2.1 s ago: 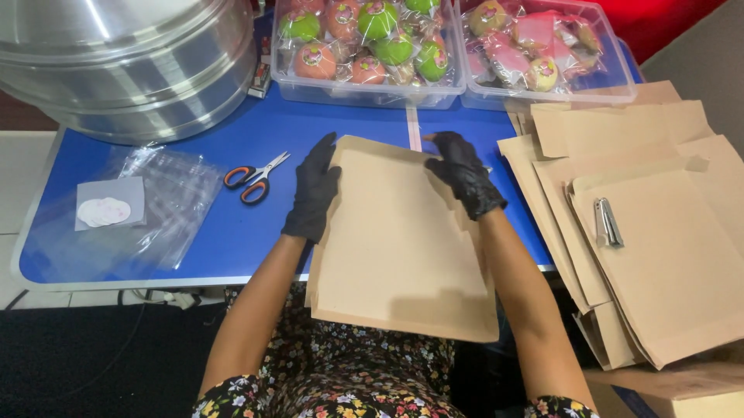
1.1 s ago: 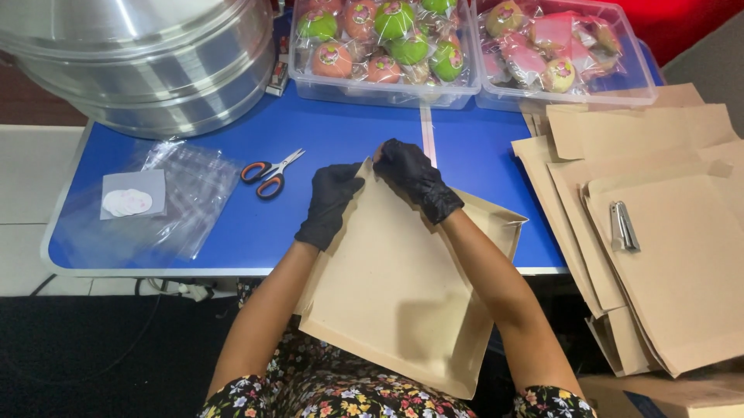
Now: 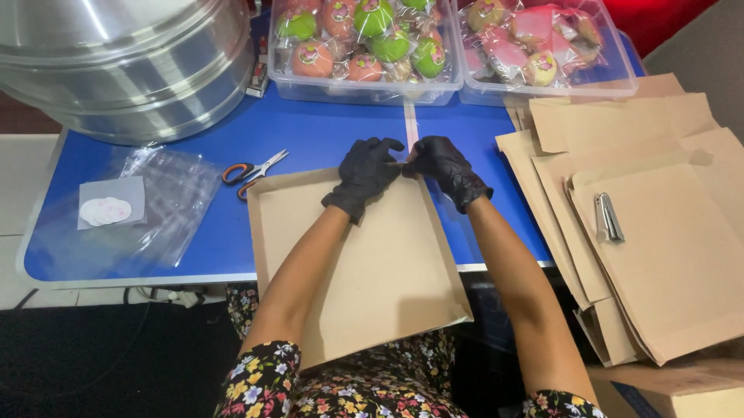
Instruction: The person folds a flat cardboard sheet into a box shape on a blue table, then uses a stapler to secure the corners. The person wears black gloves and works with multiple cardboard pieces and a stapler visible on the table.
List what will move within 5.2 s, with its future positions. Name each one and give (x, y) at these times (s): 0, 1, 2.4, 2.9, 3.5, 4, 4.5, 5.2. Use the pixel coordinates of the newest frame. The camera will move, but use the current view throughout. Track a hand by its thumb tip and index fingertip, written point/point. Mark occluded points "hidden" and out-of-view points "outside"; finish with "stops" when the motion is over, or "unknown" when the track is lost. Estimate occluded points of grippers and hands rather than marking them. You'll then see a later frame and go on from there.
brown cardboard box tray: (355, 261) (339, 273) (345, 269) (349, 277) (348, 276) (343, 272) (346, 272) (350, 276)
red and silver stapler: (608, 218) (608, 218) (608, 218) (608, 218) (611, 206) (441, 162) (441, 162) (448, 163)
left hand: (399, 168)/(400, 147) (383, 184)/(392, 154) (394, 180)/(394, 168) (401, 187)/(401, 178) (398, 182)/(402, 165) (396, 182)/(396, 164) (398, 182)/(399, 173) (402, 185)/(402, 176)
right hand: (407, 169)/(404, 162) (405, 178)/(401, 171) (349, 160)/(340, 161) (441, 171)/(437, 160) (602, 205)/(612, 216) (442, 164)/(436, 155) (444, 163)/(437, 155) (455, 160)/(447, 153)

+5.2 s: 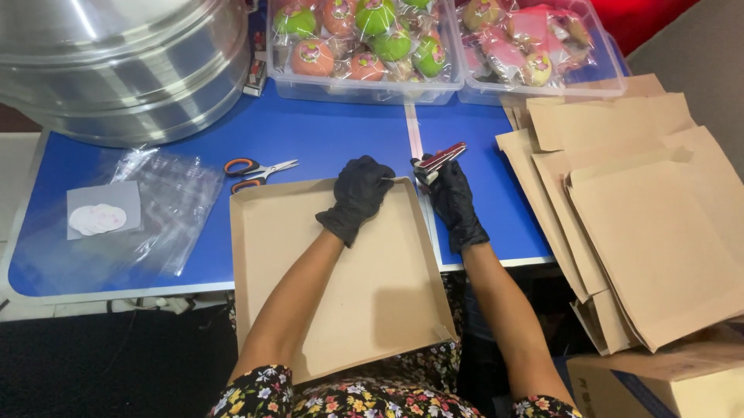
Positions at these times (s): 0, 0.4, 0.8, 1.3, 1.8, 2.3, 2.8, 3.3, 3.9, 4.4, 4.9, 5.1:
brown cardboard box tray: (339, 276) (340, 273) (341, 272) (339, 274) (341, 275) (340, 275) (341, 273) (338, 272) (336, 272) (334, 268) (348, 232) (363, 232)
red and silver stapler: (438, 161) (444, 161) (450, 157) (434, 157) (419, 164) (412, 168) (406, 168) (406, 165) (407, 167) (463, 144) (516, 145) (520, 147)
left hand: (390, 183)/(391, 174) (389, 181)/(389, 173) (390, 180)/(389, 173) (389, 182)/(388, 174) (391, 182)/(389, 174) (389, 182)/(389, 175) (391, 182)/(389, 172) (404, 184)/(393, 156) (402, 181)/(394, 159) (395, 177)/(399, 132) (346, 118)/(347, 88) (292, 122)/(291, 99)
right hand: (444, 158)/(435, 150) (447, 160)/(437, 155) (460, 153)/(445, 149) (416, 167)/(425, 145) (404, 177)/(402, 152) (397, 184)/(396, 165) (397, 176)/(392, 159) (392, 176)/(392, 169) (390, 178)/(394, 170) (439, 151)/(454, 136) (486, 145)/(502, 132) (493, 147)/(506, 139)

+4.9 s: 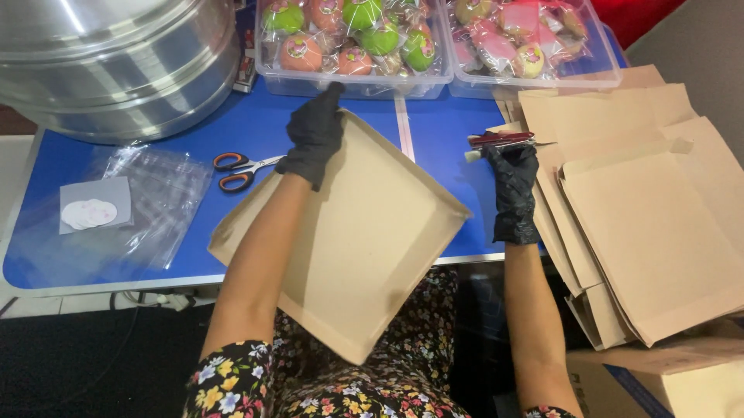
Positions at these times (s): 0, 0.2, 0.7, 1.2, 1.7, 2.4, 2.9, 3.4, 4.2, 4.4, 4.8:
brown cardboard box tray: (343, 232) (358, 232) (378, 265) (404, 260) (412, 249) (420, 239) (426, 225) (413, 224) stops
red and silver stapler: (500, 143) (506, 146) (423, 170) (401, 154) (347, 194) (342, 190) (338, 184) (353, 201) (341, 171) (342, 171) (405, 146)
left hand: (338, 119)/(339, 90) (286, 125)/(284, 101) (336, 149)/(338, 145) (367, 152)/(370, 137) (345, 155)/(345, 155) (339, 149)/(338, 147) (338, 148)/(337, 143) (329, 136)/(326, 134) stops
right hand: (477, 144)/(494, 131) (484, 146)/(498, 137) (403, 194)/(422, 164) (396, 169)/(403, 155) (350, 198)/(344, 182) (341, 193)/(346, 178) (339, 197)/(338, 178) (340, 201)/(346, 197) (339, 178)/(344, 162) (339, 178)/(349, 164) (403, 125)/(385, 141)

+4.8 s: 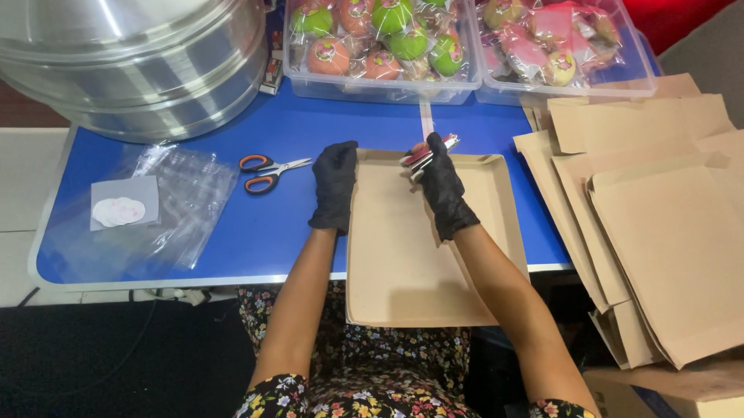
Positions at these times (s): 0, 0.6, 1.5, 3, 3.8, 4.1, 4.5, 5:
brown cardboard box tray: (434, 237) (439, 236) (439, 237) (440, 243) (414, 235) (404, 231) (390, 235) (364, 259)
red and silver stapler: (428, 156) (404, 146) (375, 139) (368, 142) (512, 117) (506, 143) (463, 148) (450, 154)
left hand: (351, 147)/(349, 140) (353, 147)/(353, 141) (354, 149)/(349, 138) (365, 157)/(359, 139) (327, 166)/(336, 139) (335, 157)/(342, 131) (383, 148)/(386, 141) (408, 163)/(408, 152)
right hand: (427, 134)/(407, 149) (379, 153)/(389, 138) (359, 150)/(364, 148) (358, 156)/(361, 155) (494, 110)/(503, 110) (492, 135)/(489, 135) (454, 144)/(462, 135) (435, 156)/(442, 143)

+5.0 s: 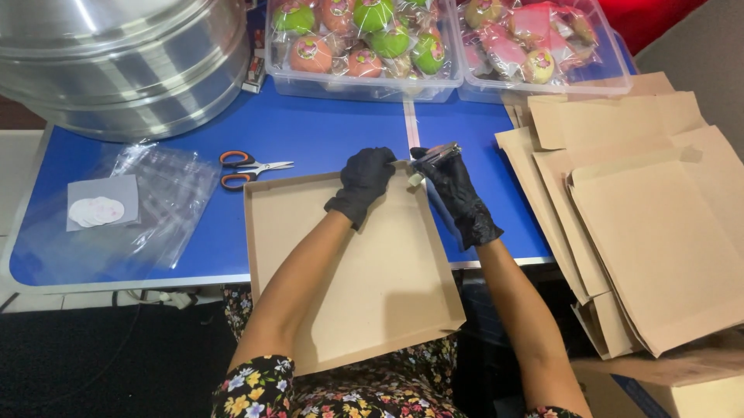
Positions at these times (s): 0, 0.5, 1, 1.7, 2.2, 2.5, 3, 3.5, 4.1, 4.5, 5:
red and silver stapler: (434, 160) (424, 169) (415, 175) (422, 163) (425, 177) (435, 165) (442, 156) (413, 149) (410, 149) (411, 146) (406, 150)
left hand: (393, 168)/(394, 158) (395, 168)/(396, 162) (402, 165)/(397, 165) (398, 166)/(396, 162) (395, 169)/(392, 168) (395, 171)/(394, 163) (394, 172)/(393, 159) (392, 168)/(394, 142) stops
right hand: (419, 163)/(425, 150) (406, 174)/(416, 166) (398, 184)/(406, 172) (404, 170)/(412, 160) (407, 177)/(419, 173) (409, 167)/(429, 174) (431, 161)/(430, 145) (400, 161)/(404, 140) (398, 163)/(399, 145) (402, 157)/(404, 139) (397, 164)/(398, 145)

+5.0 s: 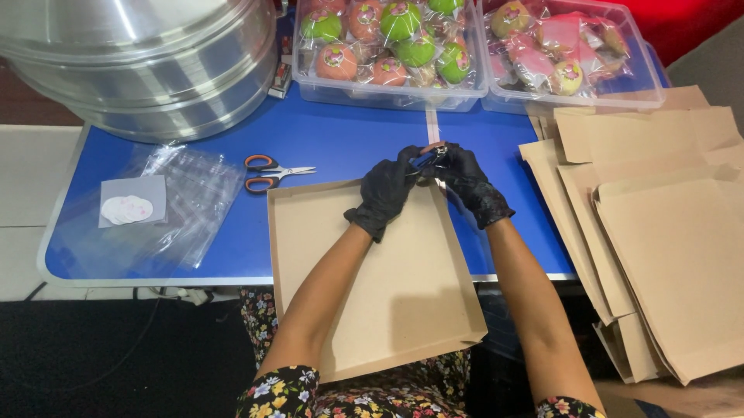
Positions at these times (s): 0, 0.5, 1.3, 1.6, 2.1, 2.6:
red and silver stapler: (427, 159) (427, 159) (434, 165) (436, 165) (499, 159) (479, 168)
left hand: (418, 176)/(410, 150) (419, 183)/(416, 154) (428, 180)/(421, 148) (429, 188)/(426, 149) (427, 173)/(437, 134) (321, 203)/(318, 156)
right hand: (417, 172)/(419, 153) (414, 171)/(417, 162) (417, 171)/(419, 172) (423, 171)/(423, 168) (476, 155)/(494, 162) (454, 193)/(475, 188)

